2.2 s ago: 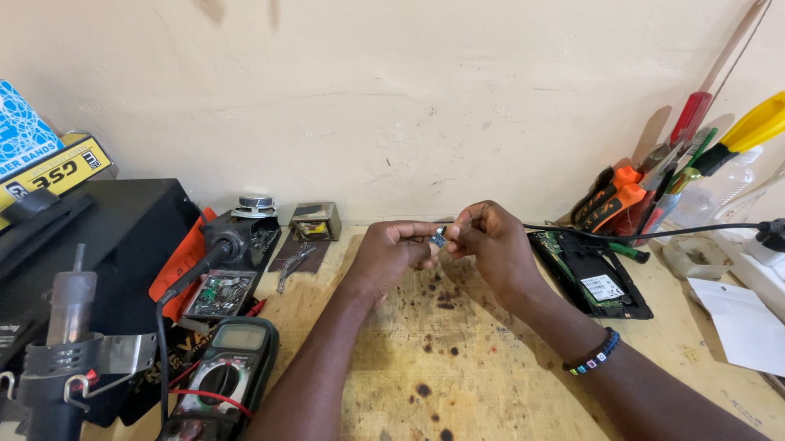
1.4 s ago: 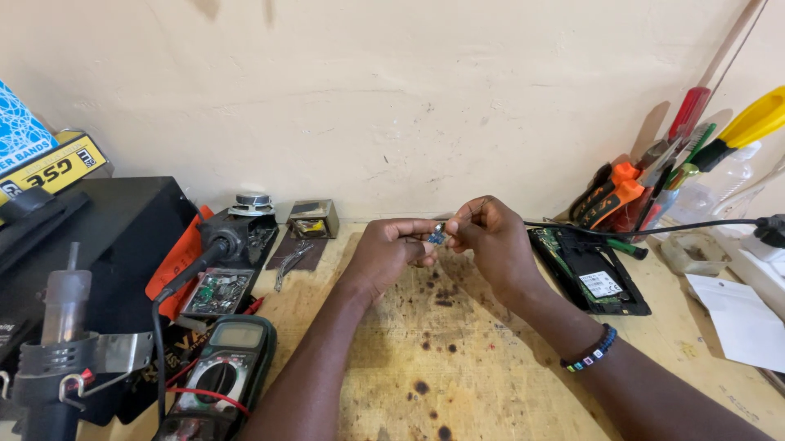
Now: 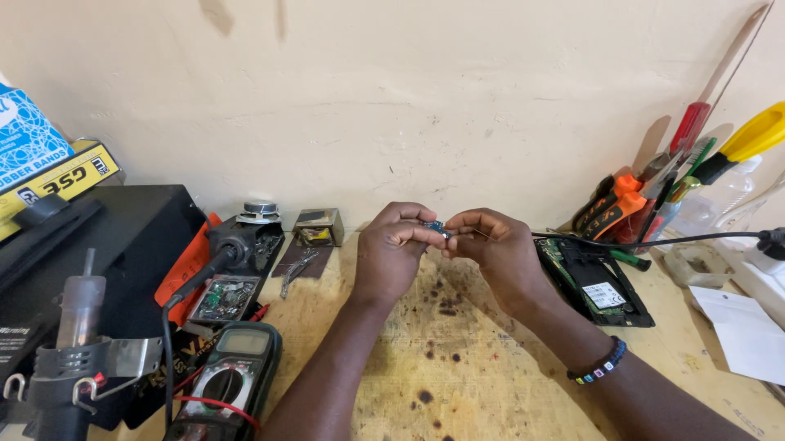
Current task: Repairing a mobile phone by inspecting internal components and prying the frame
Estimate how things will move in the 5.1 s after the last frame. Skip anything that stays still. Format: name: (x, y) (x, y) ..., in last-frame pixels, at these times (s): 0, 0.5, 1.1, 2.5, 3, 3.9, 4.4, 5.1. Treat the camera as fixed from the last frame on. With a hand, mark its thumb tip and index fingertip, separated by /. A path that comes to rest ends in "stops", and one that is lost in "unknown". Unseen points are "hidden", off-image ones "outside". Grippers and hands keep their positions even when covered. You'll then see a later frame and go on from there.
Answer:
small blue circuit board: (435, 229) (442, 230) (444, 228) (432, 245) (433, 246) (428, 242) (432, 243) (438, 242)
left hand: (431, 234)/(442, 232) (445, 240)/(438, 217) (443, 239)/(435, 217) (426, 250)/(434, 234) (426, 253)/(435, 235) (441, 246)/(446, 230) (453, 258)/(451, 230) (436, 246)/(444, 228)
right hand: (449, 241)/(447, 226) (457, 240)/(454, 223) (458, 236)/(451, 218) (450, 238)/(452, 231) (447, 245)/(448, 240) (454, 237)/(451, 233) (451, 246)/(451, 229) (464, 227)/(452, 220)

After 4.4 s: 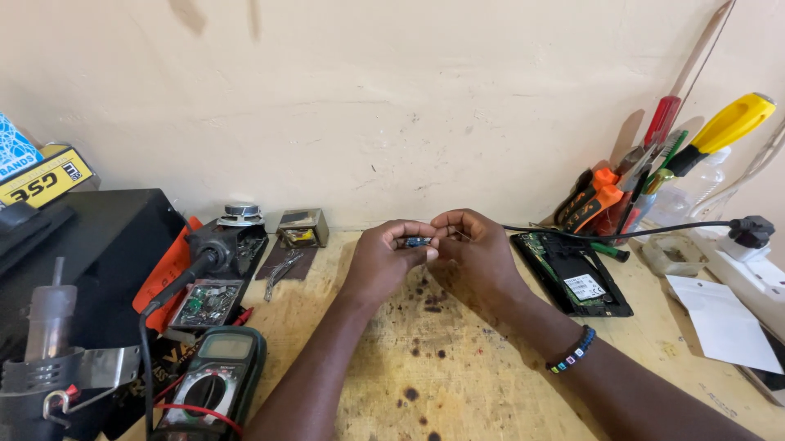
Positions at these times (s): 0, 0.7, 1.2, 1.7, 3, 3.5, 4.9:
left hand: (436, 256)/(435, 228) (420, 244)/(427, 226) (419, 248)/(428, 231) (418, 248)/(427, 232) (414, 251)/(426, 233) (417, 252)/(427, 236) (418, 245)/(425, 227)
right hand: (435, 244)/(435, 227) (447, 225)/(436, 218) (436, 234)/(433, 227) (436, 236)/(433, 231) (432, 241)/(430, 234) (432, 242)/(429, 235) (442, 231)/(441, 228)

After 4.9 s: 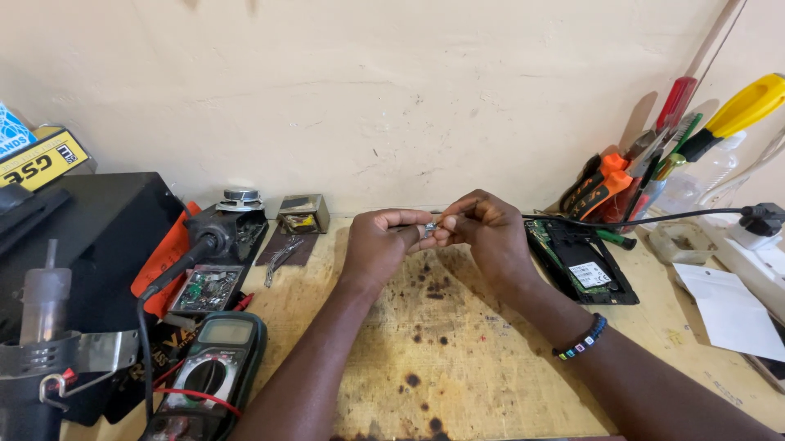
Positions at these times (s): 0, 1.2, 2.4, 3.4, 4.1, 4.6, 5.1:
small blue circuit board: (428, 229) (427, 231) (427, 238) (428, 238) (429, 239) (430, 245) (425, 240)
left hand: (421, 232)/(429, 214) (419, 232)/(430, 216) (424, 246)/(433, 233) (424, 247)/(432, 229) (424, 248)/(433, 230) (427, 253)/(437, 234) (426, 255)/(433, 243)
right hand: (446, 218)/(445, 215) (446, 219)/(444, 216) (452, 230)/(457, 222) (439, 239)/(439, 234) (443, 228)/(447, 218) (449, 228)/(460, 196) (450, 225)/(462, 202)

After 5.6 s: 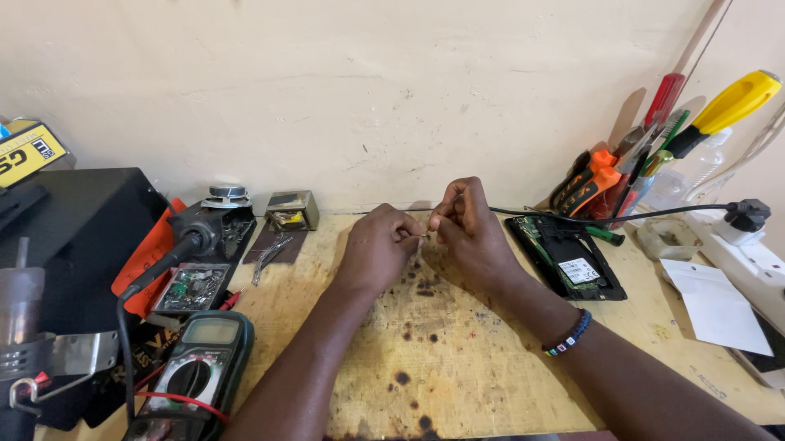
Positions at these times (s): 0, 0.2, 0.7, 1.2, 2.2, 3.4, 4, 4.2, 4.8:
small blue circuit board: (418, 235) (419, 233) (417, 232) (401, 230) (411, 221) (412, 220) (410, 224) (406, 224) (415, 226)
thin metal needle: (435, 216) (436, 215) (435, 216) (450, 197) (436, 208) stops
left hand: (418, 243)/(418, 234) (414, 238)/(417, 230) (416, 239)/(415, 232) (417, 231)/(416, 224) (417, 233)/(424, 219) (415, 227)/(423, 214) (414, 232)/(422, 217) (416, 231)/(423, 215) (421, 233)/(425, 218)
right hand: (434, 219)/(443, 202) (434, 217)/(443, 204) (433, 219)/(442, 205) (447, 213)/(447, 182) (439, 209)/(437, 200) (437, 208)/(439, 203) (435, 214)/(437, 210) (435, 212)/(439, 208) (433, 209)/(441, 204)

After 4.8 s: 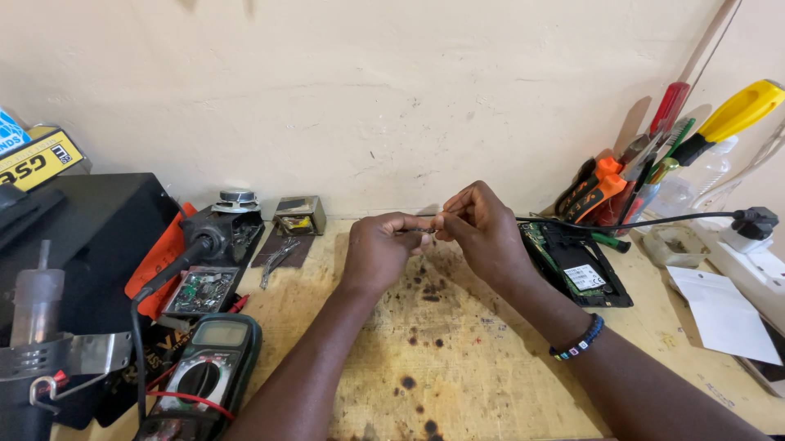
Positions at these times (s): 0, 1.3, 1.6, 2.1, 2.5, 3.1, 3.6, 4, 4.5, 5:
small blue circuit board: (422, 232) (418, 226) (418, 226) (416, 229) (426, 233) (422, 223) (424, 226) (425, 224) (429, 223) (306, 212)
thin metal needle: (439, 216) (438, 216) (438, 216) (439, 217) (440, 217) (458, 195) (437, 200) (446, 199) (447, 203) (311, 179)
left hand: (428, 238)/(432, 224) (423, 230)/(430, 218) (422, 230)/(429, 219) (425, 234)/(433, 223) (427, 238)/(437, 227) (425, 225)/(432, 217) (425, 225)/(435, 217) (426, 226)/(435, 210) (430, 230)/(431, 195) (430, 230)/(432, 223)
right hand: (441, 215)/(449, 209) (443, 215)/(447, 214) (441, 215)/(446, 214) (436, 219)/(443, 215) (440, 215)/(446, 211) (449, 211)/(455, 206) (441, 222)/(441, 215) (442, 224)/(446, 216) (449, 227)/(450, 216) (329, 212)/(323, 200)

